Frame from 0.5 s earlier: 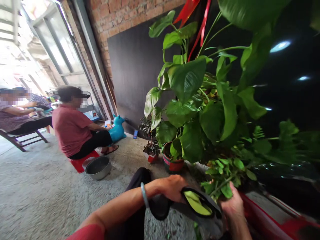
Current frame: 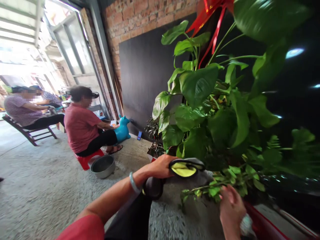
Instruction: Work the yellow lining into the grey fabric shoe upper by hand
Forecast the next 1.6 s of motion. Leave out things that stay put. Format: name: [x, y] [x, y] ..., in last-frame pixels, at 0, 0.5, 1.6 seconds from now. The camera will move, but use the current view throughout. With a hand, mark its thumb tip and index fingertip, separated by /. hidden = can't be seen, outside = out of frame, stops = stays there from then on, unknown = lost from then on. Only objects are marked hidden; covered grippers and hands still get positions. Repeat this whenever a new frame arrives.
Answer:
grey fabric piece with yellow lining: [186, 171] hidden [169, 158]

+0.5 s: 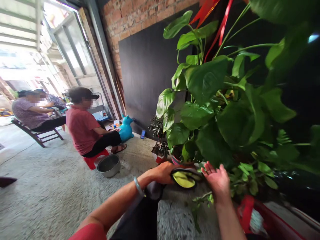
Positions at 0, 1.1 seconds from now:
right hand: [218, 164]/[213, 163] [184, 166]/[180, 163]

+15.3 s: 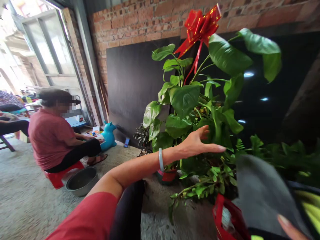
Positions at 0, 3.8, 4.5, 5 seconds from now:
grey fabric piece with yellow lining: hidden [228, 138] [200, 199] [174, 163]
left hand: [224, 148]/[215, 128] [196, 140]/[204, 132] [171, 163]/[174, 160] [162, 149]/[159, 150]

